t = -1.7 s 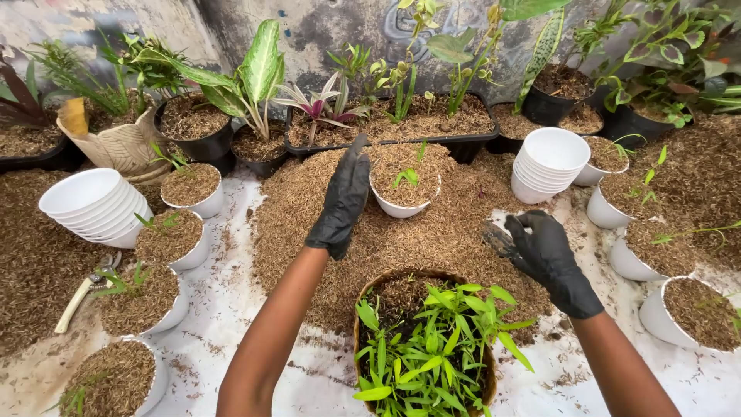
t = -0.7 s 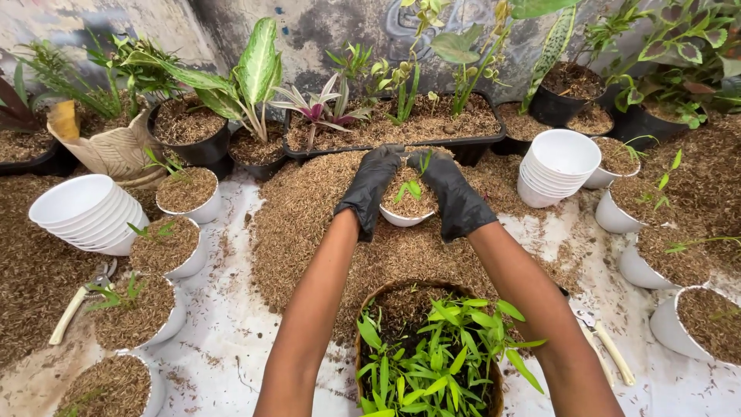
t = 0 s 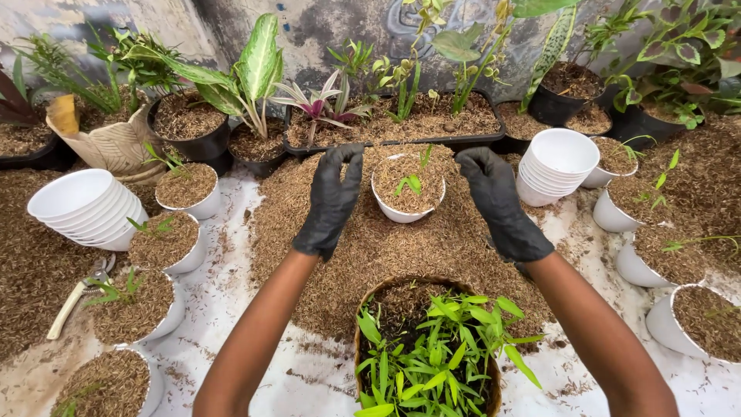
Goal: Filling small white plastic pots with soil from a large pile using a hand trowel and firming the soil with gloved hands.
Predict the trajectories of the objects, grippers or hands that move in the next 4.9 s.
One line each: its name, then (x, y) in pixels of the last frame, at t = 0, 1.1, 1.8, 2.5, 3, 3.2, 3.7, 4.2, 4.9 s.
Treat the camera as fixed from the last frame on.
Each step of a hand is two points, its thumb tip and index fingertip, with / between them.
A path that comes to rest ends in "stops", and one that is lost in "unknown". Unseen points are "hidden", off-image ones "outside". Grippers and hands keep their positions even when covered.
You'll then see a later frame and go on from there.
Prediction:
left hand: (363, 158)/(365, 147) (405, 212)/(396, 217) (392, 203)/(386, 207) (401, 215)/(404, 217) (400, 208)/(392, 208) (404, 211)/(397, 209) (399, 210)/(393, 201) (410, 216)/(411, 209) (406, 219)/(401, 207)
right hand: (459, 156)/(457, 154) (421, 214)/(425, 211) (420, 216)/(426, 212) (419, 225)/(425, 209) (424, 210)/(428, 210) (425, 218)/(430, 204) (414, 206)/(424, 211) (421, 223)/(429, 208) (427, 212)/(432, 206)

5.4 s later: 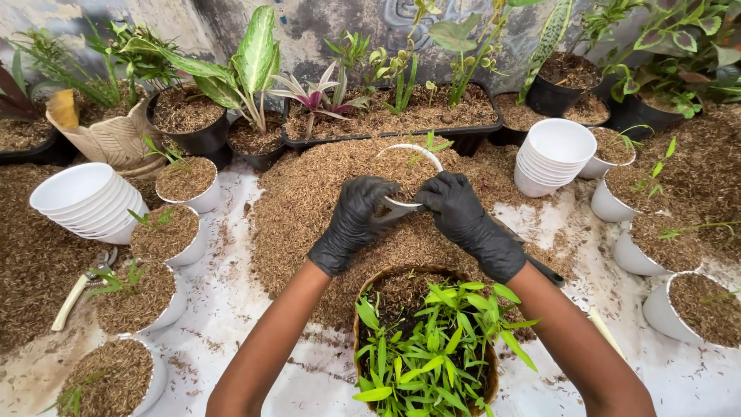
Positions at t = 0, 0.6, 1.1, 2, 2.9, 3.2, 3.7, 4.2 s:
left hand: (406, 208)/(396, 189) (399, 208)/(391, 203) (399, 209)/(390, 197) (408, 207)/(399, 200) (401, 205)/(394, 204) (393, 203)/(387, 197) (399, 202)/(396, 205) (402, 204)/(395, 198)
right hand: (417, 202)/(423, 206) (426, 198)/(430, 189) (413, 203)/(417, 207) (415, 203)/(420, 200) stops

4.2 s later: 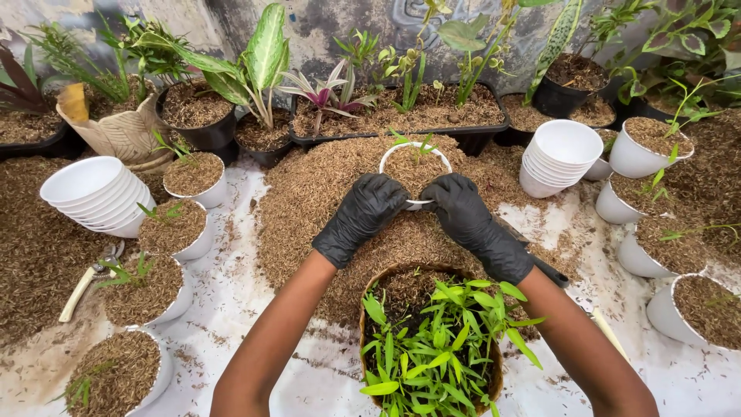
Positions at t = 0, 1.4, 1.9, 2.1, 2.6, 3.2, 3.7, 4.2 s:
metal hand trowel with black handle: (526, 247) (526, 247) (526, 247) (526, 247) (526, 247) (526, 247) (525, 247) (534, 231)
right hand: (423, 207)/(427, 199) (424, 206)/(429, 200) (420, 205)/(426, 205) (420, 203)/(424, 203) (419, 204)/(426, 201) (493, 195)/(499, 202) (520, 257)/(527, 264) (532, 239)/(538, 239)

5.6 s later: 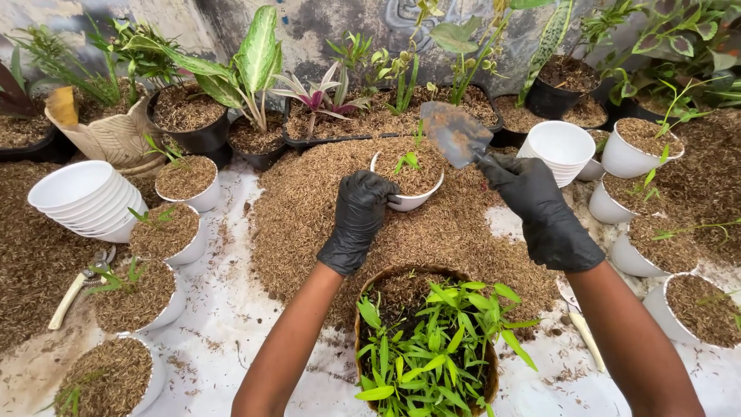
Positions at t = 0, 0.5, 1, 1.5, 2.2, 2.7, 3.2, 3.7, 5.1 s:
metal hand trowel with black handle: (474, 149) (458, 162) (459, 161) (456, 160) (445, 159) (455, 169) (503, 190) (541, 246) (478, 169)
left hand: (394, 192)/(397, 189) (395, 190)/(395, 192) (394, 190)/(394, 195) (395, 190)/(397, 195) (396, 191)/(396, 197) (391, 194)/(395, 198) (394, 198)/(392, 205) (413, 206)/(410, 199) (413, 203)/(406, 206)
right hand: (480, 163)/(487, 159) (463, 166)/(469, 174) (466, 166)/(472, 177) (467, 164)/(471, 171) (460, 166)/(458, 161) (472, 180)/(469, 173) (511, 197)/(514, 197) (549, 253)/(551, 253) (479, 184)/(492, 174)

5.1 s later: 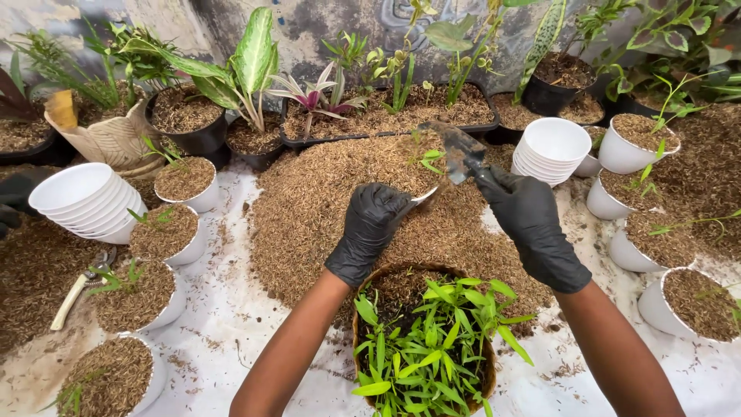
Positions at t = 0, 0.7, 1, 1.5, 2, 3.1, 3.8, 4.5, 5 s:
metal hand trowel with black handle: (472, 166) (452, 162) (443, 163) (447, 170) (458, 186) (460, 189) (520, 242) (501, 230) (480, 183)
left hand: (409, 201)/(402, 203) (404, 201)/(395, 207) (403, 201)/(394, 205) (401, 202)/(396, 203) (404, 201)/(397, 204) (410, 201)/(396, 206) (386, 196)/(379, 185) (408, 202)/(395, 197) (416, 200)/(405, 200)
right hand: (474, 181)/(487, 171) (459, 170)/(465, 182) (452, 171)/(456, 170) (460, 178)/(462, 177) (466, 194)/(469, 192) (471, 199)/(473, 203) (519, 251)/(527, 248) (506, 234)/(510, 235) (482, 198)/(495, 186)

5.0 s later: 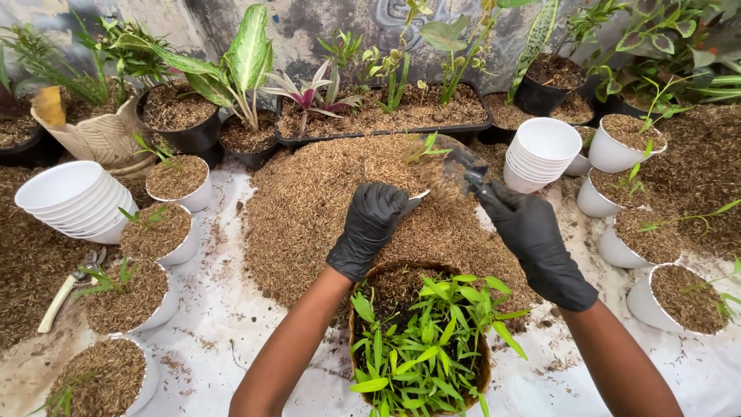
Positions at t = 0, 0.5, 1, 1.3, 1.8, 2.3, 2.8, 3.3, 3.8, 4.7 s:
metal hand trowel with black handle: (474, 182) (450, 180) (445, 175) (452, 175) (458, 190) (463, 220) (462, 222) (450, 220) (466, 223) (467, 226)
left hand: (410, 199)/(400, 199) (395, 201)/(384, 187) (397, 201)/(385, 189) (395, 201)/(385, 192) (409, 203)/(398, 194) (406, 210)/(382, 158) (402, 207)/(390, 159) (400, 206)/(395, 160) (399, 195)/(380, 151) (410, 216)/(404, 170)
right hand: (476, 197)/(488, 185) (462, 190)/(466, 190) (446, 181)/(452, 175) (459, 182)/(462, 195) (466, 201)/(467, 207) (482, 233)/(479, 237) (481, 236)/(480, 252) (466, 232)/(463, 236) (483, 234)/(485, 258) (484, 234)/(480, 243)

